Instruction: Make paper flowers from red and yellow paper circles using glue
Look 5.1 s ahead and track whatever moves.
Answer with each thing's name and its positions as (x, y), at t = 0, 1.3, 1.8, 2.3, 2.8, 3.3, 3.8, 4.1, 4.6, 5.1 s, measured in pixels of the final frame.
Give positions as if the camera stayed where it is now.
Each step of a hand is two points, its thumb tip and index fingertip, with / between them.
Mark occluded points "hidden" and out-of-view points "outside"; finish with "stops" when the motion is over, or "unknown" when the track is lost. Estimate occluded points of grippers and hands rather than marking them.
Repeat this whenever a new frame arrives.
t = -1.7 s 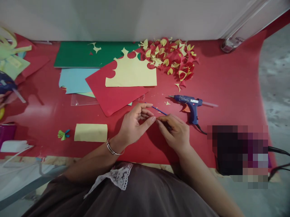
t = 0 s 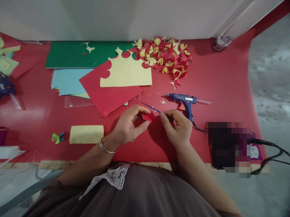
red and yellow paper petal: (149, 116) (141, 112) (141, 113) (141, 112) (141, 112) (140, 112) (143, 113) (142, 115) (144, 116) (151, 117)
blue hot glue gun with white label: (185, 101) (170, 104) (168, 105) (167, 105) (167, 105) (167, 105) (170, 104) (184, 99) (185, 100) (186, 103)
left hand: (148, 122)/(149, 115) (142, 116)/(144, 107) (142, 116)/(145, 109) (142, 116)/(145, 109) (143, 116)/(144, 109) (142, 116)/(144, 109) (145, 113)/(144, 109) (143, 114)/(140, 107) (143, 114)/(141, 109) (144, 115)/(144, 106)
right hand: (162, 114)/(162, 118) (171, 113)/(178, 110) (170, 113)/(175, 112) (170, 113)/(175, 113) (170, 113)/(175, 115) (170, 113)/(175, 114) (171, 112)/(177, 113) (182, 108)/(189, 109) (179, 107)/(189, 106) (157, 118)/(158, 122)

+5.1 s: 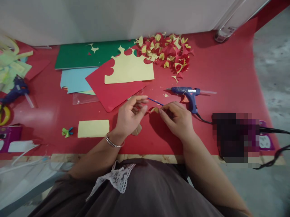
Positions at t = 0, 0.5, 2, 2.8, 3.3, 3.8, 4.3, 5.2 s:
red and yellow paper petal: (154, 110) (150, 106) stops
small yellow paper rectangle: (93, 128) (93, 128) (93, 128) (134, 136) (140, 139) (141, 139) (141, 139) (140, 145)
thread snips scissors: (173, 125) (173, 125) (173, 125) (175, 126) (166, 134) (165, 134) stops
left hand: (147, 106)/(147, 98) (144, 107)/(145, 102) (113, 119)/(115, 112) (145, 124)/(139, 121) (151, 129)/(137, 134) (152, 130)/(137, 135) (153, 132)/(137, 134) (153, 134)/(146, 136)
right hand: (160, 110)/(162, 114) (158, 112)/(158, 111) (178, 112)/(179, 113) (170, 129)/(175, 124) (164, 137)/(164, 137) (164, 137)/(165, 140) stops

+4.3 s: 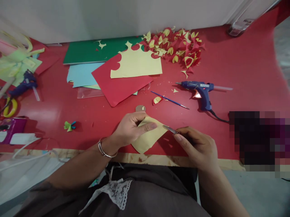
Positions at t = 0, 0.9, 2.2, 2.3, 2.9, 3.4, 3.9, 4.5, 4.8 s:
small yellow paper rectangle: (148, 135) (146, 142) (145, 143) (145, 143) (143, 147) (141, 148) stops
thread snips scissors: (174, 131) (172, 132) (171, 133) (170, 132) (170, 131) (169, 131) (168, 132) stops
left hand: (161, 127)/(143, 130) (162, 129)/(152, 132) (161, 129)/(152, 133) (161, 129)/(151, 133) (163, 129)/(157, 132) (163, 131)/(157, 134) (162, 130)/(156, 135) (162, 132)/(152, 139) (163, 133)/(152, 138)
right hand: (174, 134)/(174, 138) (172, 134)/(172, 139) (171, 135)/(171, 139) (171, 135)/(171, 139) (169, 133)/(169, 139) (169, 134)/(169, 138) (168, 135)/(167, 138) stops

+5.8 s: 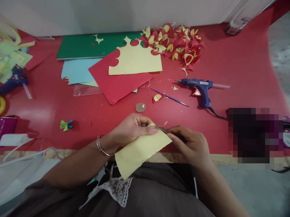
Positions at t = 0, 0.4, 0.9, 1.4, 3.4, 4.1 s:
small yellow paper rectangle: (140, 150) (141, 150) (141, 150) (140, 150) hidden (125, 97)
thread snips scissors: (168, 131) (167, 131) (167, 131) (166, 131) (180, 120) (179, 117)
thin yellow paper strip: hidden hidden hidden (160, 118) (151, 127) (150, 123)
right hand: (166, 133)/(165, 136) (166, 133)/(166, 136) (166, 133)/(165, 137) (166, 133)/(165, 136) (174, 121)/(180, 118) (155, 134)/(151, 136)

